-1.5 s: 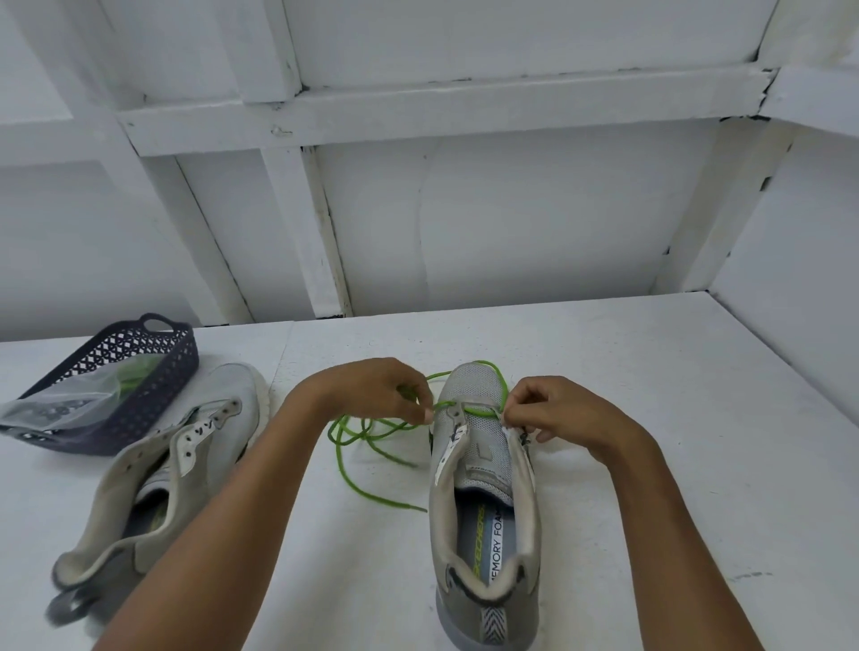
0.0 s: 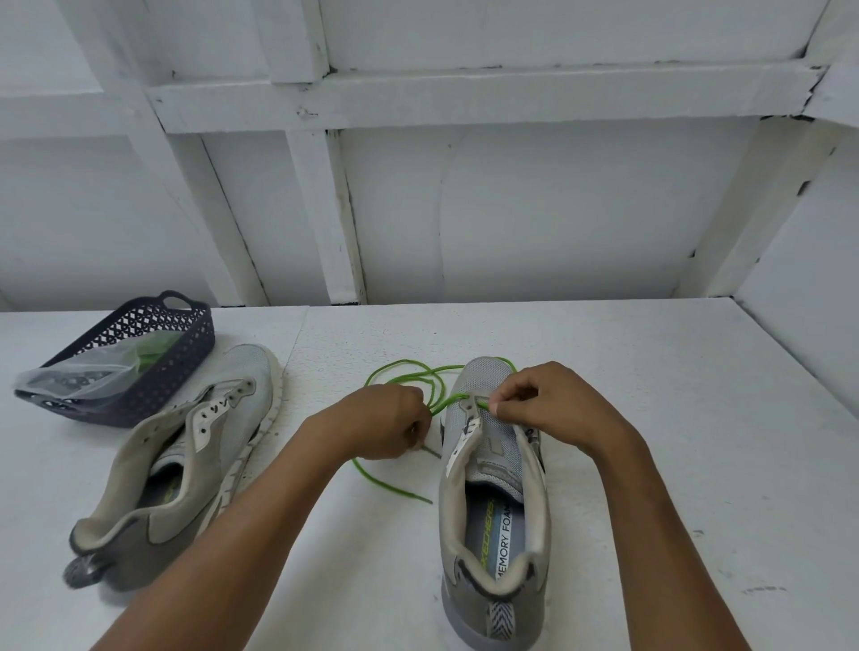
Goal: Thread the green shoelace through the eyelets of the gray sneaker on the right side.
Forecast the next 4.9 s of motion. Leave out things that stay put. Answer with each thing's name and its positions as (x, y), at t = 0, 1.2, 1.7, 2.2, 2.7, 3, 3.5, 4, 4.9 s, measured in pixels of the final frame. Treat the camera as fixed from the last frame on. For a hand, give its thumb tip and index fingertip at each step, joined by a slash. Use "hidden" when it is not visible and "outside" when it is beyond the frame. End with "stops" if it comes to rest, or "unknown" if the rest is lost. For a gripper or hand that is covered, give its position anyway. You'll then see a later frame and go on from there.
green shoelace: (432, 396) (408, 423) (406, 423) (435, 396) (445, 379) (447, 376) (455, 391) (464, 392) (526, 395)
left hand: (412, 428)/(416, 440) (453, 395)/(457, 398) (459, 401)/(462, 405) (407, 353)/(414, 342) (381, 271)/(375, 292) (393, 266)/(417, 263) (410, 343)/(441, 331) (447, 331)/(464, 297) (541, 427)/(497, 423)
right hand: (493, 406)/(488, 409) (475, 415)/(471, 406) (477, 413)/(467, 410) (523, 385)/(526, 390) (520, 387)/(538, 401) (505, 417)/(513, 421) (565, 356)/(578, 374) (528, 426)/(538, 435) (587, 342)/(578, 359)

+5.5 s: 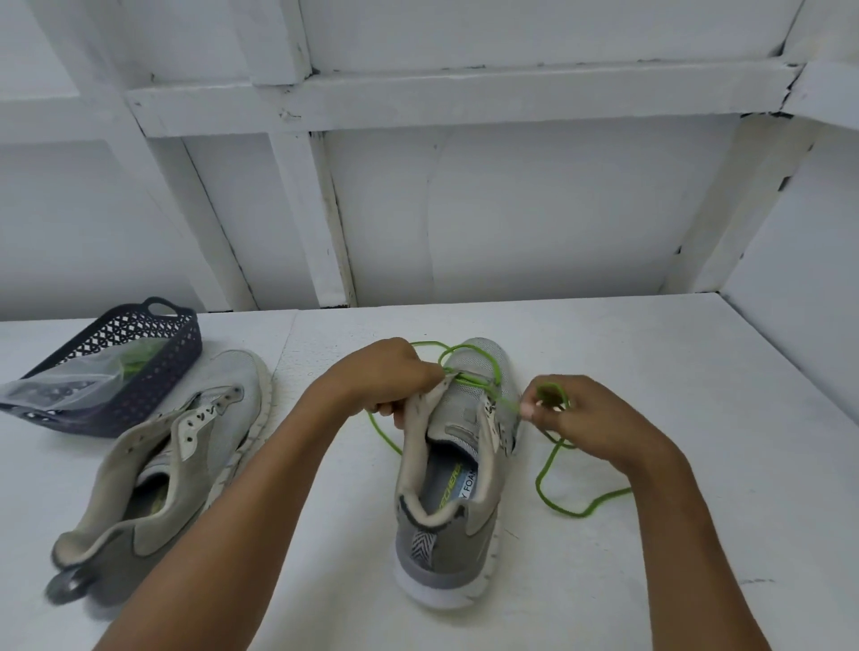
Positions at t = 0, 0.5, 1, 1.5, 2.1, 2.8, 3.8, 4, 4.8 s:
green shoelace: (489, 387) (507, 406) (483, 431) (466, 393) (468, 389) (449, 379) (482, 397) (481, 398) (488, 407)
left hand: (429, 378)/(410, 392) (424, 373)/(407, 403) (400, 396)/(387, 419) (413, 386)/(409, 411) (384, 362)/(386, 377) (373, 432)/(378, 433) (456, 359)/(467, 350) (457, 359)/(467, 346) (451, 380)/(457, 387)
right hand: (519, 405)/(524, 417) (555, 362)/(562, 372) (487, 419)/(491, 426) (476, 391)/(485, 405) (476, 401)/(483, 408) (451, 384)/(473, 400) (469, 369)/(465, 366) (472, 373)/(464, 368) (480, 382)/(481, 379)

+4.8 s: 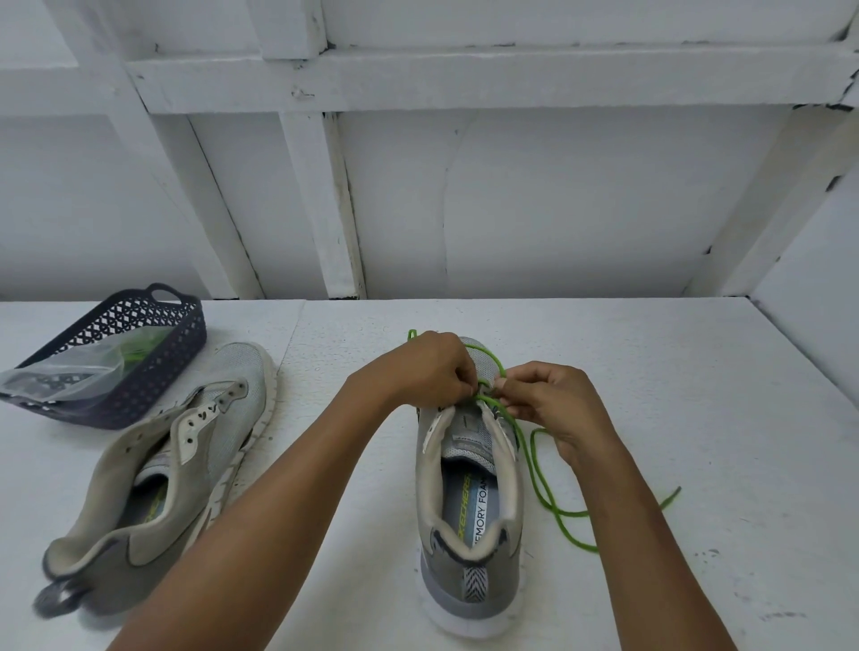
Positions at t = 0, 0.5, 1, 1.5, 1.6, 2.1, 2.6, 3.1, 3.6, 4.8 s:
green shoelace: (505, 413) (505, 413) (473, 378) (451, 369) (464, 376) (498, 379) (437, 358) (415, 383) (395, 428) (398, 427)
left hand: (466, 383)/(472, 390) (471, 390)/(476, 390) (443, 333)/(427, 339) (419, 323)/(426, 320) (450, 363)/(469, 345) (501, 432)/(508, 423) (342, 246)/(327, 261) (340, 331)/(318, 332) (464, 380)/(474, 382) (468, 394)/(477, 394)
right hand: (497, 387)/(498, 383) (493, 387)/(496, 386) (501, 383)/(500, 386) (508, 356)/(506, 356) (513, 331)/(505, 336) (486, 308)/(441, 345) (489, 380)/(492, 367) (501, 380)/(499, 381) (504, 389)/(506, 377) (489, 391)/(502, 381)

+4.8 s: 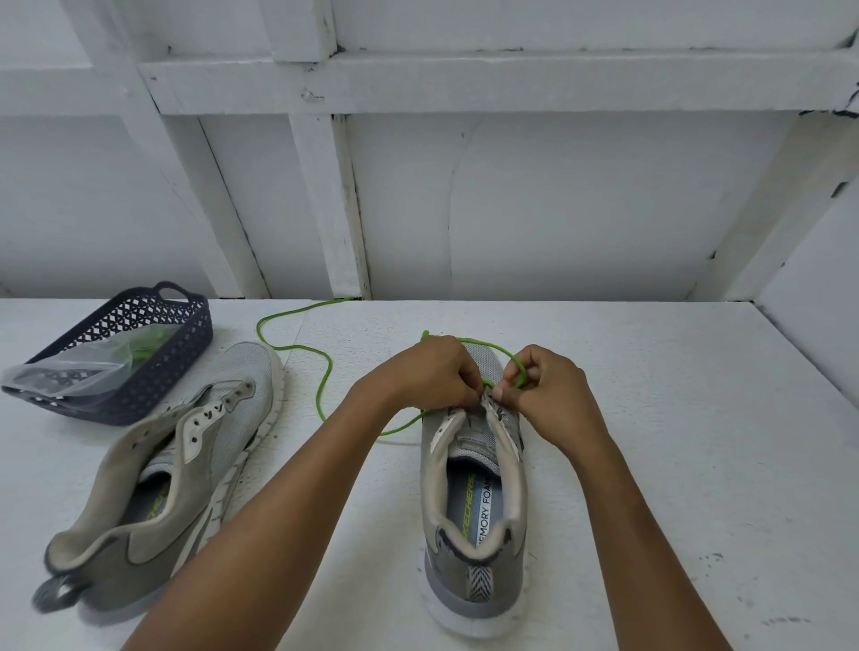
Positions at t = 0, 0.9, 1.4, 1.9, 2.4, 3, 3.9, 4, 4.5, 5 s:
green shoelace: (403, 427) (408, 420) (437, 388) (441, 387) (409, 385) (412, 392) (430, 391) (430, 394) (434, 399) (452, 400)
gray sneaker: (472, 486) (473, 483) (472, 487) (473, 488) (467, 486) (467, 486) (480, 475) (482, 472) (482, 471) (487, 480)
left hand: (472, 396)/(482, 395) (476, 392)/(474, 401) (413, 300)/(411, 302) (446, 345)/(434, 367) (422, 320)/(423, 345) (412, 330)/(404, 353) (380, 320)/(355, 332) (396, 354)/(372, 366) (390, 320)/(379, 343) (452, 381)/(446, 385)
right hand: (493, 393)/(506, 383) (475, 381)/(505, 369) (485, 394)/(501, 408) (484, 395)/(498, 412) (430, 351)/(433, 354) (462, 341)/(464, 332) (511, 387)/(529, 394) (516, 386)/(537, 394) (516, 382)/(542, 392) (517, 390)/(536, 397)

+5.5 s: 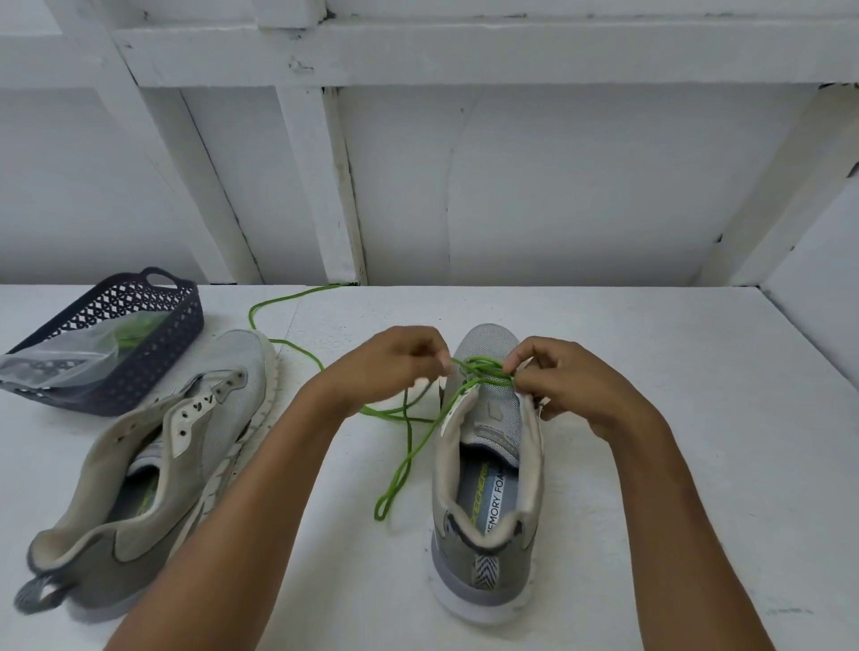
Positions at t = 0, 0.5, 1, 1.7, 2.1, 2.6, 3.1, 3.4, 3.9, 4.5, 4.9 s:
green shoelace: (456, 389) (453, 379) (461, 369) (449, 382) (476, 369) (479, 368) (485, 369) (483, 368) (488, 371) (486, 374) (496, 372)
left hand: (446, 369)/(446, 372) (428, 355)/(422, 364) (444, 328)/(417, 353) (440, 334)/(411, 357) (435, 334)/(401, 356) (434, 335)/(402, 359) (434, 333)/(410, 357) (433, 340)/(407, 362) (442, 329)/(450, 350) (453, 321)/(445, 346) (442, 312)/(440, 342)
right hand: (514, 381)/(502, 375) (511, 383)/(500, 377) (490, 366)/(515, 372) (480, 368)/(475, 362) (571, 284)/(577, 300) (503, 325)/(504, 354) (543, 351)/(567, 340) (500, 387)/(526, 409) (517, 370)/(527, 385) (469, 342)/(461, 328) (506, 340)/(501, 303)

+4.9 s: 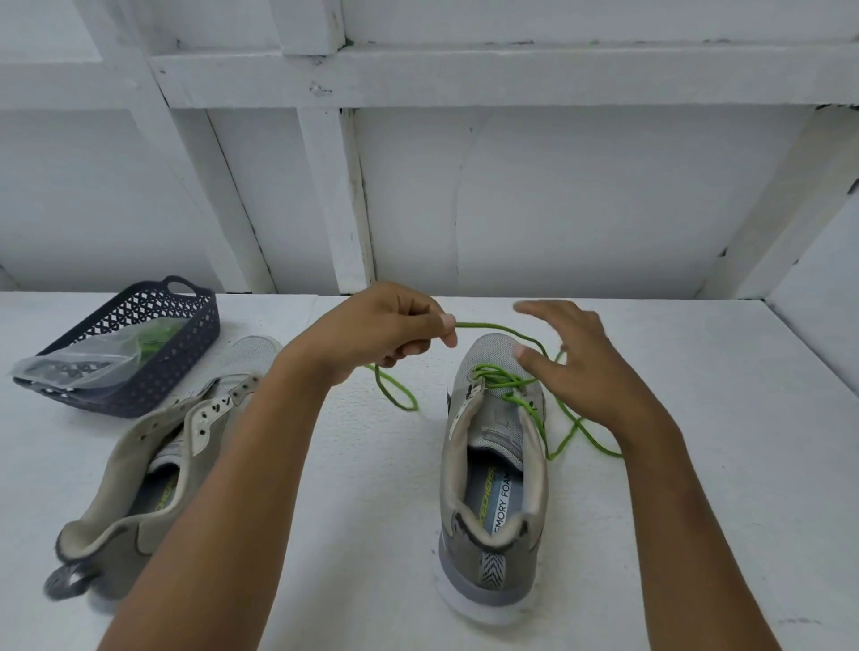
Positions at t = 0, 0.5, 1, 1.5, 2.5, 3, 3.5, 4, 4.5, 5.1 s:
green shoelace: (503, 378) (510, 383) (477, 336) (510, 380) (518, 393) (519, 400) (508, 384) (501, 383) stops
left hand: (452, 320)/(449, 349) (442, 314)/(446, 339) (447, 243)/(458, 245) (455, 302)/(458, 315) (504, 392)/(512, 393) (497, 392)/(492, 399) (433, 315)/(420, 333) (474, 381)/(461, 380) (467, 392)/(467, 407) (441, 360)/(441, 370)
right hand: (513, 349)/(509, 313) (557, 331)/(572, 313) (475, 352)/(475, 370) (537, 361)/(539, 360) (519, 398)/(530, 393) (507, 379)/(524, 404) (523, 394)/(527, 405) (524, 394)/(526, 403) (526, 395)/(524, 407) (525, 394)/(522, 399)

